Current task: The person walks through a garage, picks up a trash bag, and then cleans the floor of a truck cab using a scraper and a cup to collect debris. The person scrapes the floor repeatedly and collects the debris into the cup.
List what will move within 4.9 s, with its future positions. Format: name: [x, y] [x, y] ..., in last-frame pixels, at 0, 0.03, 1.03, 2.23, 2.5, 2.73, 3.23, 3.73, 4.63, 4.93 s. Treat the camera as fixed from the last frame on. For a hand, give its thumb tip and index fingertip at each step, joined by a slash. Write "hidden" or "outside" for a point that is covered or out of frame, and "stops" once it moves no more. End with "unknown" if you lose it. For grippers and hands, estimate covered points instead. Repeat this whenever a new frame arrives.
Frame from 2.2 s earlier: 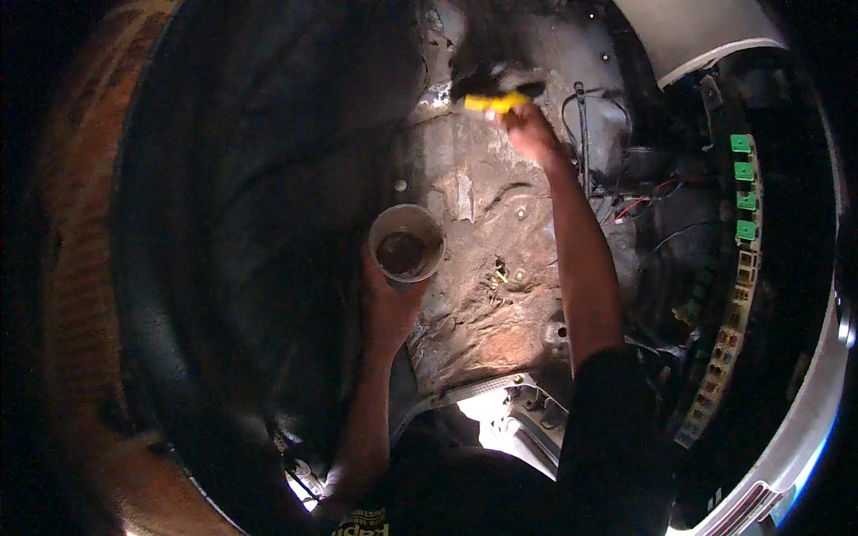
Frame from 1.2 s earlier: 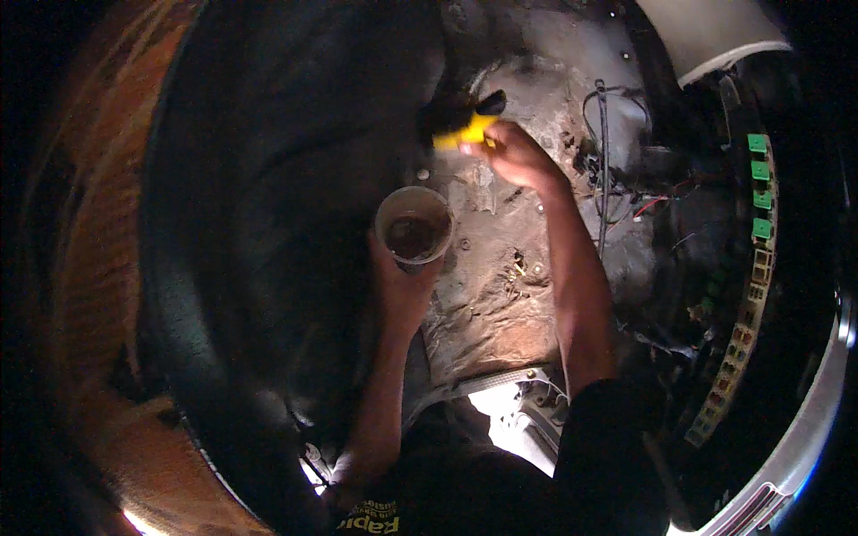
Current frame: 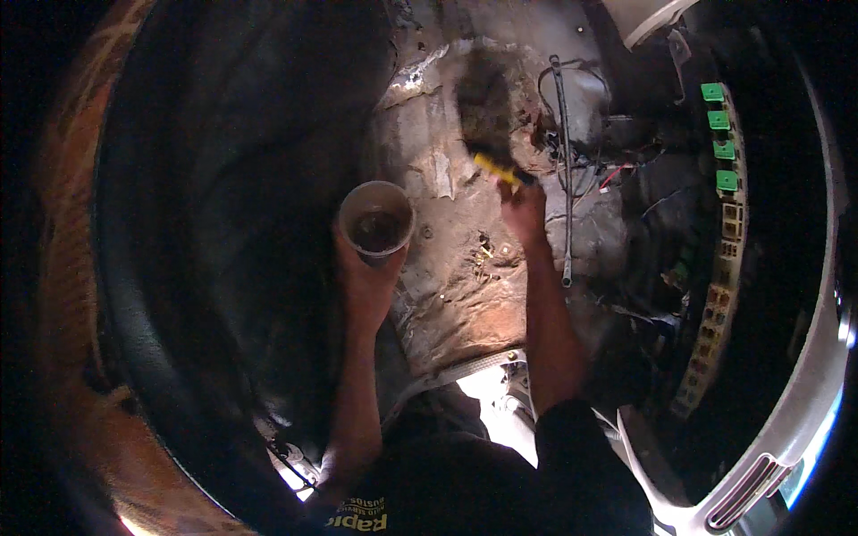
translucent plastic cup: [377, 222] [376, 219] [381, 217] [388, 210] [394, 211] [396, 205] [412, 216] [409, 215] [396, 204] [392, 202]
yellow-handled paintbrush: [495, 167] [494, 176] [567, 217] [481, 309] [524, 312] [495, 316] [480, 323] [466, 317] [495, 298] [515, 237]
left hand: [405, 241]/[349, 205] [405, 240]/[349, 204] [414, 245]/[360, 201] [415, 239]/[366, 194] [425, 243]/[373, 194] [427, 236]/[375, 185] [439, 248]/[402, 196] [436, 241]/[396, 192] [422, 235]/[379, 187] [422, 238]/[379, 189]
right hand: [499, 168]/[503, 161] [490, 183]/[494, 175] [551, 222]/[551, 223] [468, 297]/[489, 292] [502, 293]/[511, 291] [473, 306]/[484, 308] [464, 318]/[470, 308] [455, 302]/[461, 304] [488, 273]/[489, 276] [505, 227]/[504, 238]

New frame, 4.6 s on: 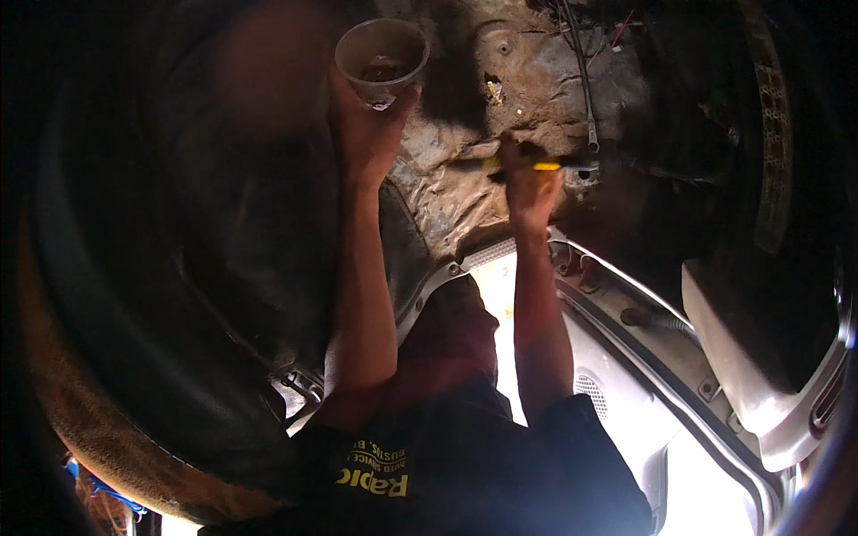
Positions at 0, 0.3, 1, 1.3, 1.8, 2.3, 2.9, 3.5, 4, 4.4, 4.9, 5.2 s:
translucent plastic cup: [382, 62] [378, 61] [388, 65] [387, 64] [378, 66] [343, 60] [337, 62] [313, 64] [308, 64] [329, 61] [412, 85] [452, 113]
yellow-handled paintbrush: [516, 165] [528, 98] [574, 186] [572, 120] [566, 111] [478, 122] [509, 77] [465, 101] [447, 90] [537, 107] [563, 92] [585, 95]
left hand: [418, 90]/[361, 49] [418, 92]/[361, 52] [426, 96]/[368, 46] [430, 95]/[369, 52] [417, 97]/[366, 51] [392, 78]/[318, 53] [389, 80]/[312, 59] [372, 72]/[286, 66] [366, 69]/[284, 64] [386, 75]/[301, 61] [438, 114]/[391, 65] [452, 142]/[435, 82]
right hand: [504, 136]/[506, 143] [515, 86]/[516, 101] [556, 176]/[566, 192] [554, 129]/[566, 129] [548, 106]/[557, 107] [476, 116]/[488, 85] [470, 75]/[483, 67] [454, 94]/[460, 64] [455, 81]/[454, 56] [505, 109]/[514, 83] [552, 87]/[559, 67] [567, 86]/[578, 75]

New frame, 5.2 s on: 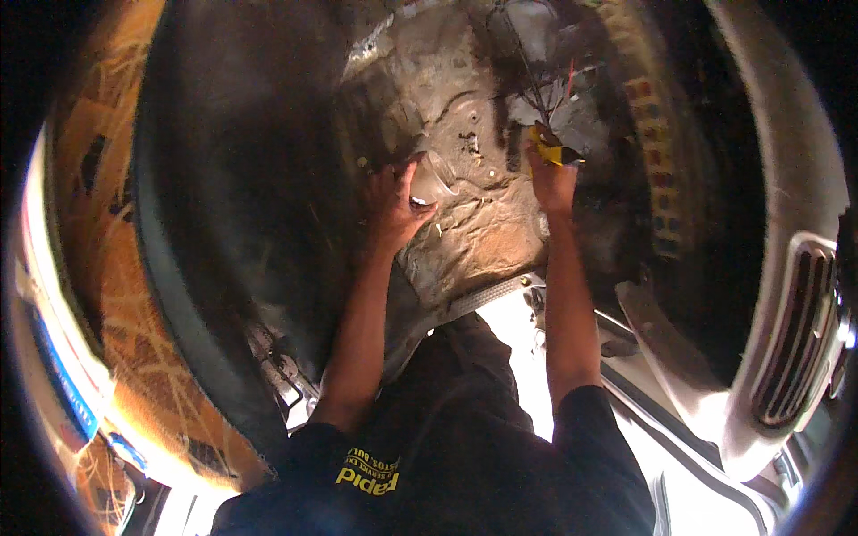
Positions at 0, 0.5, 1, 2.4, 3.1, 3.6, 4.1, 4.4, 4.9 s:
translucent plastic cup: [430, 181] [451, 167] [452, 167] [435, 173] [430, 172] [430, 175] [443, 178] [444, 177] [455, 186]
yellow-handled paintbrush: [546, 149] [508, 137] [484, 136] [520, 123] [469, 147] [487, 133] [488, 159] [496, 158] [519, 154]
left hand: [434, 206]/[413, 156] [454, 191]/[436, 147] [457, 192]/[428, 150] [448, 200]/[411, 157] [429, 202]/[401, 163] [431, 201]/[404, 163] [428, 191]/[426, 156] [427, 193]/[424, 157] [437, 206]/[433, 162]
right hand: [528, 143]/[539, 131] [492, 135]/[496, 123] [472, 134]/[468, 118] [504, 121]/[507, 110] [459, 141]/[459, 130] [480, 127]/[475, 123] [482, 153]/[484, 146] [490, 149]/[495, 142] [508, 155]/[520, 142]

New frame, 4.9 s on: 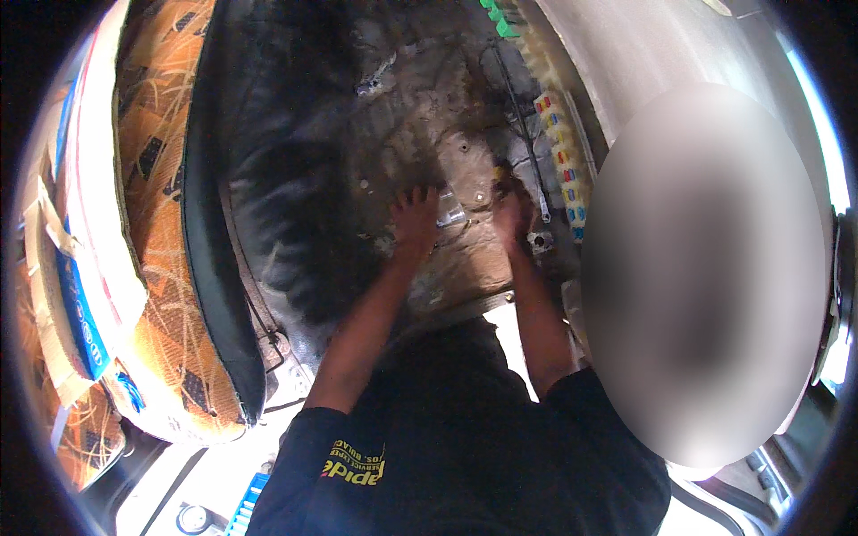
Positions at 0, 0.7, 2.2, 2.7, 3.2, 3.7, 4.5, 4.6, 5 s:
translucent plastic cup: [448, 209] [428, 192] [372, 438] [383, 413] [333, 459] [341, 383] [410, 223] stops
yellow-handled paintbrush: [504, 180] [520, 169] [483, 184] [475, 180] [447, 219] [423, 155] [434, 158] [449, 141] [451, 159]
left hand: [432, 227]/[429, 187] [441, 216]/[411, 178] [388, 436]/[369, 446] [395, 415]/[385, 423] [348, 448]/[331, 463] [374, 393]/[325, 376] [428, 241]/[389, 221] [427, 236]/[388, 211] [419, 235]/[382, 208]
right hand: [494, 180]/[506, 168] [519, 163]/[521, 166] [469, 192]/[475, 173] [457, 190]/[461, 168] [436, 224]/[437, 210] [414, 170]/[408, 156] [427, 165]/[433, 154] [434, 151]/[444, 145] [435, 163]/[439, 162]

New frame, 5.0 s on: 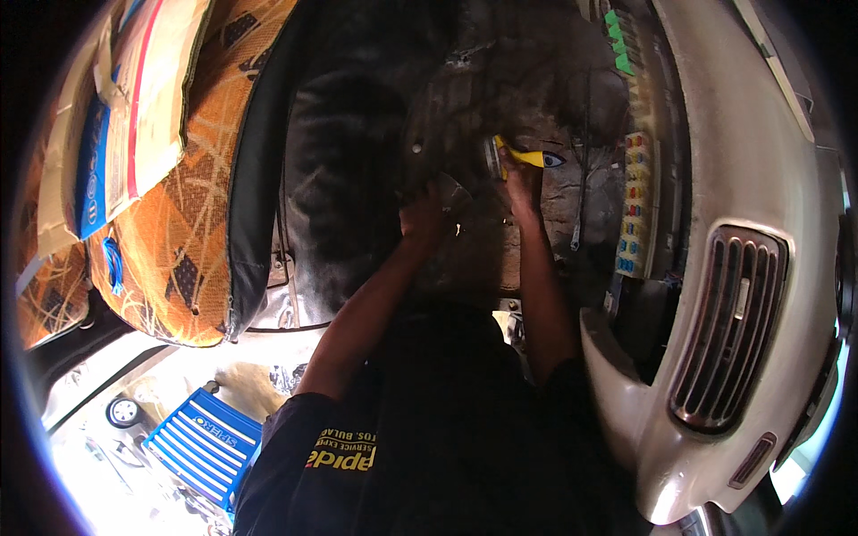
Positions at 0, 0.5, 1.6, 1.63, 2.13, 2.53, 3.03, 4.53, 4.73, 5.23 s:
translucent plastic cup: [448, 197] [439, 180] [335, 268] [335, 270] [349, 266] [352, 265] [357, 271] [389, 214] [414, 168] [446, 159]
yellow-handled paintbrush: [509, 157] [526, 178] [468, 253] [481, 247] [510, 202] [539, 185] [527, 188] [456, 163] [541, 160] [579, 148]
left hand: [451, 216]/[426, 177] [449, 208]/[415, 171] [367, 301]/[336, 256] [367, 304]/[336, 260] [372, 302]/[337, 255] [372, 300]/[343, 257] [376, 308]/[343, 255] [407, 248]/[355, 204] [426, 204]/[389, 153] [451, 194]/[433, 143]
right hand: [494, 155]/[496, 155] [506, 171]/[513, 159] [454, 258]/[458, 236] [459, 253]/[464, 231] [481, 208]/[485, 190] [514, 187]/[522, 177] [520, 194]/[522, 179] [460, 162]/[475, 161] [516, 155]/[525, 153] [561, 154]/[570, 151]

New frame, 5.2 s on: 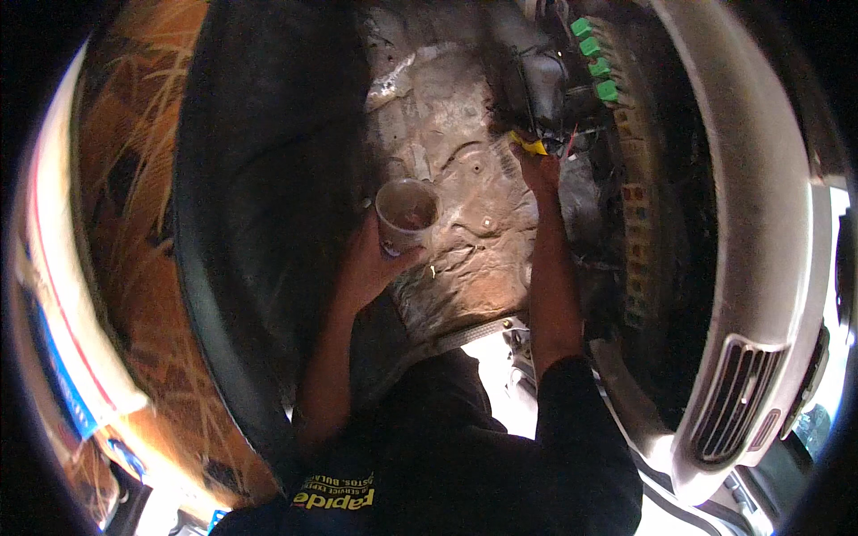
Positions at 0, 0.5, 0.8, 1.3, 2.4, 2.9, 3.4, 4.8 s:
translucent plastic cup: [405, 214] [414, 240] [412, 235] [411, 240] [375, 200] [378, 203] [398, 216] [407, 216]
yellow-handled paintbrush: [528, 143] [550, 146] [549, 215] [545, 163] [527, 181] [517, 218] [542, 250] [546, 306]
left hand: [422, 251]/[386, 200] [423, 277]/[386, 220] [421, 272]/[381, 217] [420, 275]/[382, 219] [391, 241]/[344, 189] [397, 243]/[354, 190] [407, 257]/[364, 199] [411, 255]/[378, 200]
right hand: [511, 155]/[519, 149] [531, 157]/[545, 150] [540, 191]/[559, 190] [544, 158]/[559, 157] [515, 170]/[524, 180] [500, 206]/[505, 208] [525, 232]/[536, 231] [543, 285]/[556, 281]

